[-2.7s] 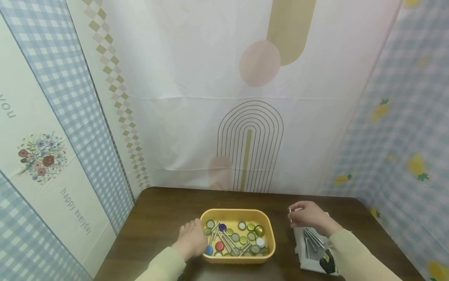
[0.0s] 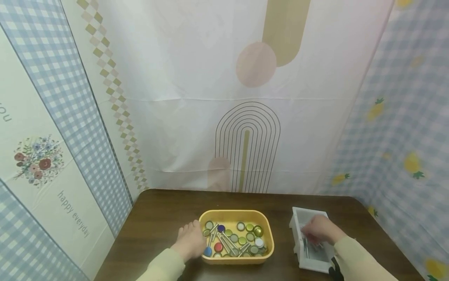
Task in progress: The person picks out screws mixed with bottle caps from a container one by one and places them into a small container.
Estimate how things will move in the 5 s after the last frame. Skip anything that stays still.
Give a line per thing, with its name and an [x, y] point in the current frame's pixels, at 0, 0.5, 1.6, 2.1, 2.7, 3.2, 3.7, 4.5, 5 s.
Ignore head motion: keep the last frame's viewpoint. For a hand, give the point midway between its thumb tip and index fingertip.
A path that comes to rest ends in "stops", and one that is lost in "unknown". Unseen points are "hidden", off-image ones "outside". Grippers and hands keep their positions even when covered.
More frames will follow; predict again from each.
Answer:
right hand: [307, 233] [292, 215] [244, 239] [245, 236] [245, 235] [243, 237] [245, 238] [241, 236] [240, 237]

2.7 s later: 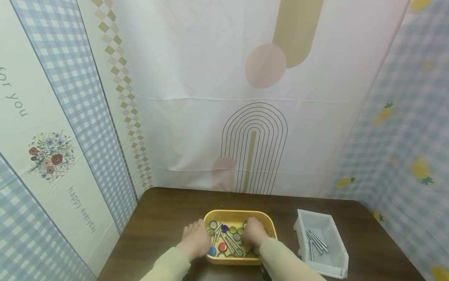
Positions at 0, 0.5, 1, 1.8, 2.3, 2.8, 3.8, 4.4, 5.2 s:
long silver screw: hidden hidden hidden hidden hidden [243, 236] [295, 220] [312, 237] [313, 248]
right hand: [249, 237] [248, 238] [250, 240] [245, 237] [244, 238] [248, 234] [295, 223] [317, 235] [314, 242]

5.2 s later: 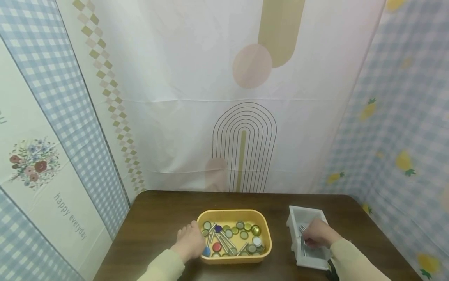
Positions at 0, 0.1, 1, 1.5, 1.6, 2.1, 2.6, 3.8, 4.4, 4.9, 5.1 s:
right hand: [307, 238] [307, 239] [309, 239] [310, 242] [310, 242] [309, 242] [310, 242] [251, 234] [245, 242] stops

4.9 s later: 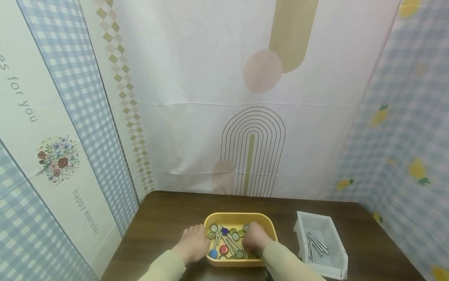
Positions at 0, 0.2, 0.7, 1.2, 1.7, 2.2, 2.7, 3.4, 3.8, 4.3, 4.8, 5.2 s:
long silver screw: [246, 252] [244, 251] [245, 251] [245, 249] [244, 248] [244, 248] [245, 248] [251, 235] [262, 230] [274, 225] [296, 225] [316, 226]
right hand: [250, 244] [250, 243] [249, 242] [250, 242] [247, 241] [247, 241] [248, 242] [256, 232] [264, 230] [273, 224] [296, 225] [317, 228]

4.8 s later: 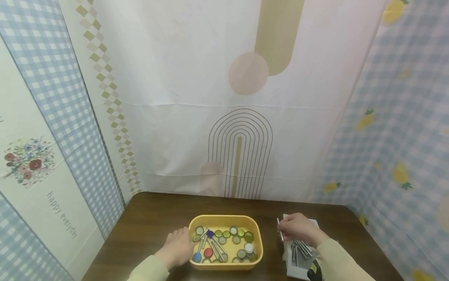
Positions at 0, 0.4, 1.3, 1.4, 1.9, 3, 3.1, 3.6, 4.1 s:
long silver screw: [280, 229] [300, 229] [304, 241] [304, 241] [302, 244] hidden hidden [304, 244] [304, 244]
right hand: [280, 228] [301, 231] [309, 241] [309, 242] [305, 243] [259, 221] [252, 223] [227, 234] [224, 242]

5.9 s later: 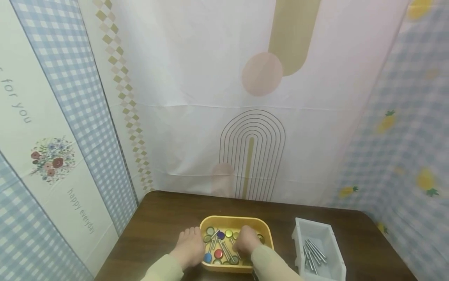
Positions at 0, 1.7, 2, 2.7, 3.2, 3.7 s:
long silver screw: [235, 247] [237, 239] [242, 237] [255, 230] [270, 224] [293, 225]
right hand: [242, 246] [243, 242] [244, 239] [255, 230] [270, 224] [293, 225]

